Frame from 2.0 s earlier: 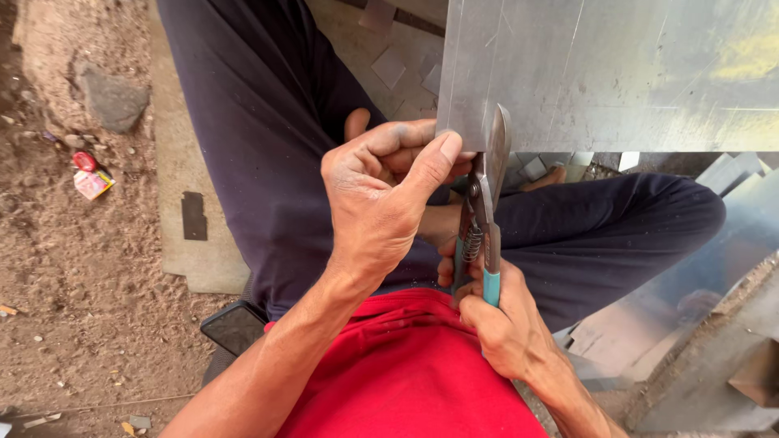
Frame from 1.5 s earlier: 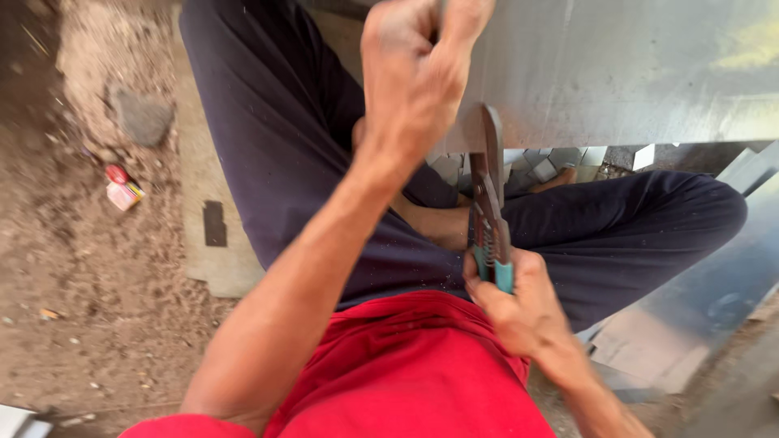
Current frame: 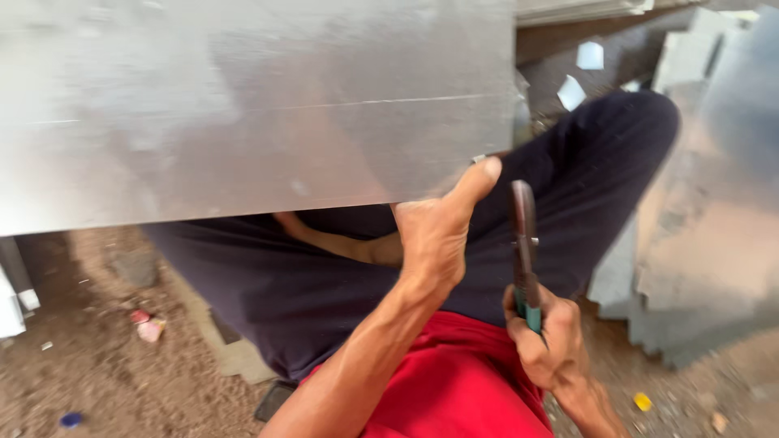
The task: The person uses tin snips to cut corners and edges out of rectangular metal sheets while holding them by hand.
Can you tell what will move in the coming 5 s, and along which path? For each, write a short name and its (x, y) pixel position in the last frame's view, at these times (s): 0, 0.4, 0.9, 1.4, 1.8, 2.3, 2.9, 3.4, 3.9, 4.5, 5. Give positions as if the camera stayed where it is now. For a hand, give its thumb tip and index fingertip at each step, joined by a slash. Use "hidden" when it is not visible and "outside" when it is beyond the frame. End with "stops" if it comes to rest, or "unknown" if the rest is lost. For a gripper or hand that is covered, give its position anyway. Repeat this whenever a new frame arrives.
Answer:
tin snips with teal handles: (525, 253) (508, 266) (540, 268) (524, 255) (478, 249) (371, 250) (359, 211) (399, 239) (501, 229) (501, 218) (494, 231)
rectangular metal sheet: (256, 97) (343, 73) (728, 194) (731, 206) stops
rectangular metal sheet: hidden hidden outside outside outside outside (431, 2) (421, 28) (304, 108) (289, 110) (285, 96)
left hand: (487, 165)/(453, 137) (438, 199)/(422, 186) (735, 246)/(732, 221) outside (172, 213)/(93, 201) (228, 212)/(238, 194) (227, 195)/(239, 183) (198, 142)/(243, 157) (469, 156)/(470, 148) (442, 135)/(445, 131) (116, 218)/(144, 178)
right hand: (516, 314)/(509, 304) (496, 315)/(483, 308) (507, 323)/(502, 321) (500, 313)/(487, 298) (457, 311)/(451, 302) (397, 340)/(366, 292) (381, 294)/(369, 268) (430, 305)/(410, 281) (477, 308)/(460, 255) (509, 276)/(507, 274) (489, 293)/(481, 292)

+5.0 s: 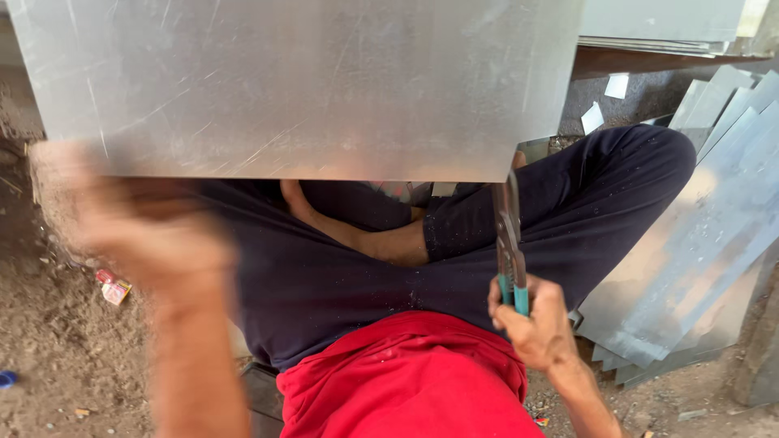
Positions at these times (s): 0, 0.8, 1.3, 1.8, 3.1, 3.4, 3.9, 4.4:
tin snips with teal handles: (510, 243) (399, 211) (411, 217) (529, 266) (532, 229) (512, 248) (381, 234) (376, 210)
rectangular metal sheet: (298, 79) (412, 52) (452, 68) (363, 86) (306, 85) (293, 72) (368, 63) (347, 61)
left hand: (128, 189)/(159, 147) (308, 164)/(313, 154) (308, 67)/(317, 113) (513, 168)/(508, 163) (493, 172)/(481, 152) (132, 171)/(137, 162) (258, 188)/(268, 171) (256, 170)/(269, 167)
right hand: (500, 304)/(492, 302) (405, 301)/(383, 257) (413, 291)/(412, 291) (509, 337)/(487, 283) (515, 301)/(511, 299) (496, 307)/(486, 306) (402, 325)/(373, 274) (390, 292)/(377, 280)

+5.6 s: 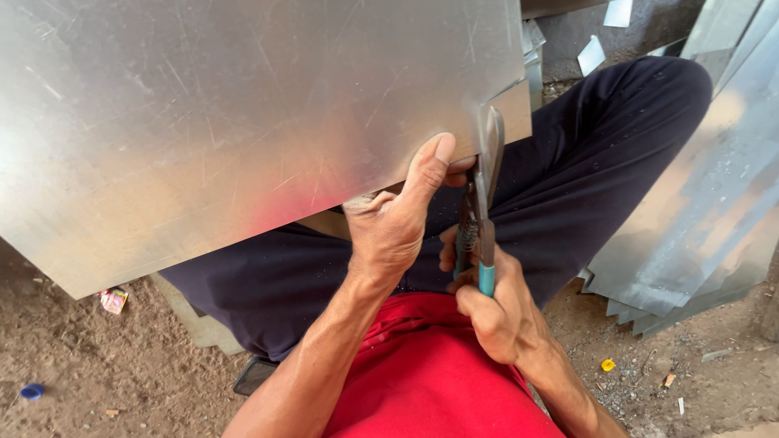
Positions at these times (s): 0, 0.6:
rectangular metal sheet: (250, 103) (161, 107)
left hand: (444, 152)/(447, 135) (433, 116)/(424, 104)
right hand: (466, 292)/(449, 250) (480, 275)/(474, 264)

